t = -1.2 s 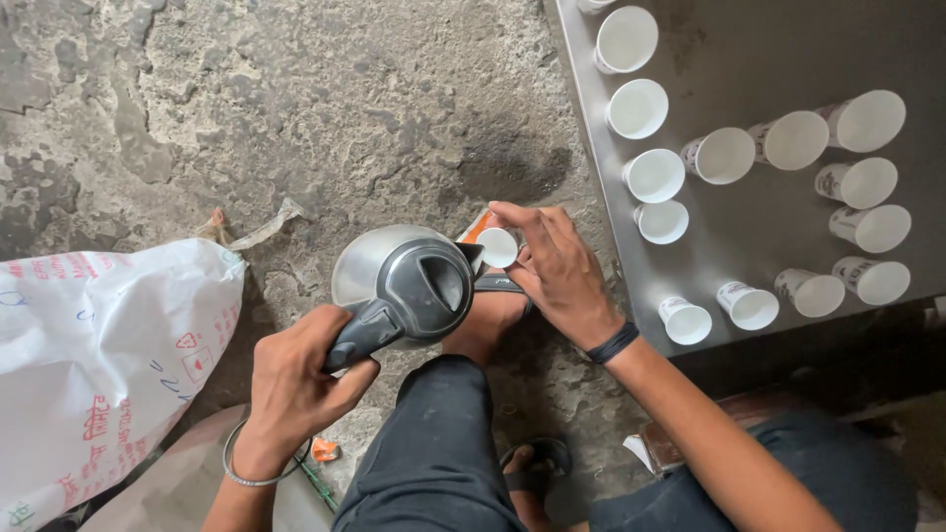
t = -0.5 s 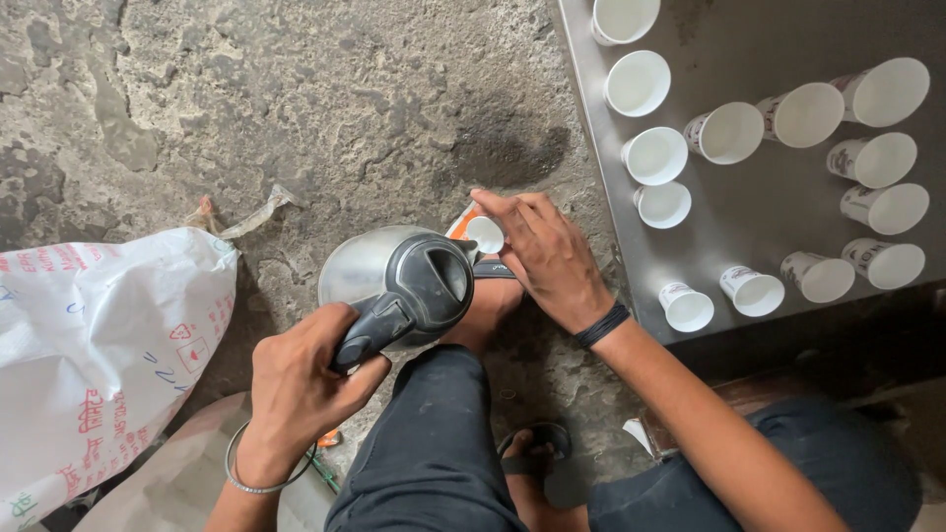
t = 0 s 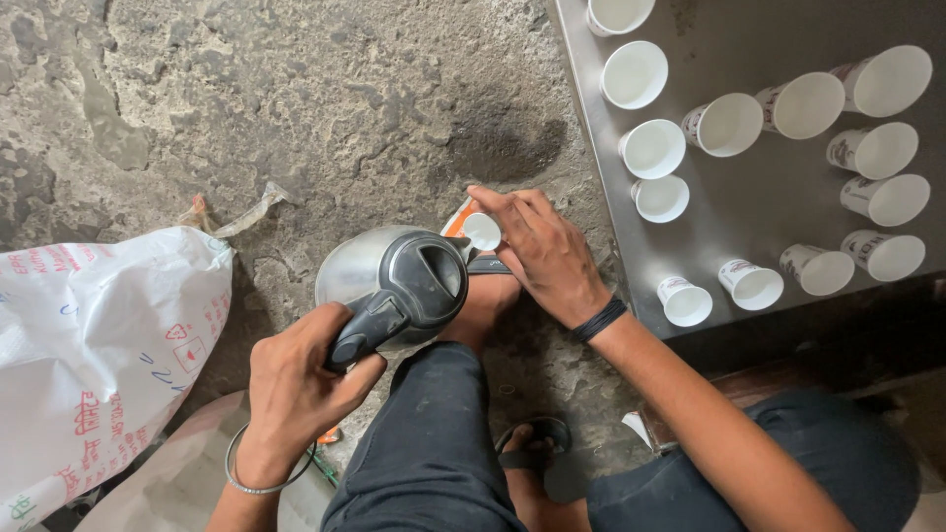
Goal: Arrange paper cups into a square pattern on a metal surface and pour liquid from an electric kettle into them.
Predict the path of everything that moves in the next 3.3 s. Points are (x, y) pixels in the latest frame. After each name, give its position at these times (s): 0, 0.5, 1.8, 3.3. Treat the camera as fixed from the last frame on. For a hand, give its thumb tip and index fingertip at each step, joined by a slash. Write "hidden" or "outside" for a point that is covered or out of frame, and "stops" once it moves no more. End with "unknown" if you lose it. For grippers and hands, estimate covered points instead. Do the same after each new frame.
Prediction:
steel electric kettle: (395, 288) (404, 279) (392, 189) (337, 111)
small white paper cup: (480, 232) (515, 230) (708, 258) (748, 324)
left hand: (372, 353)/(352, 328) (361, 363)/(346, 330) (367, 260)/(348, 254) (326, 192)/(305, 170)
right hand: (497, 246)/(473, 182) (523, 253)/(523, 182) (676, 275)/(710, 228) (795, 443)/(824, 409)

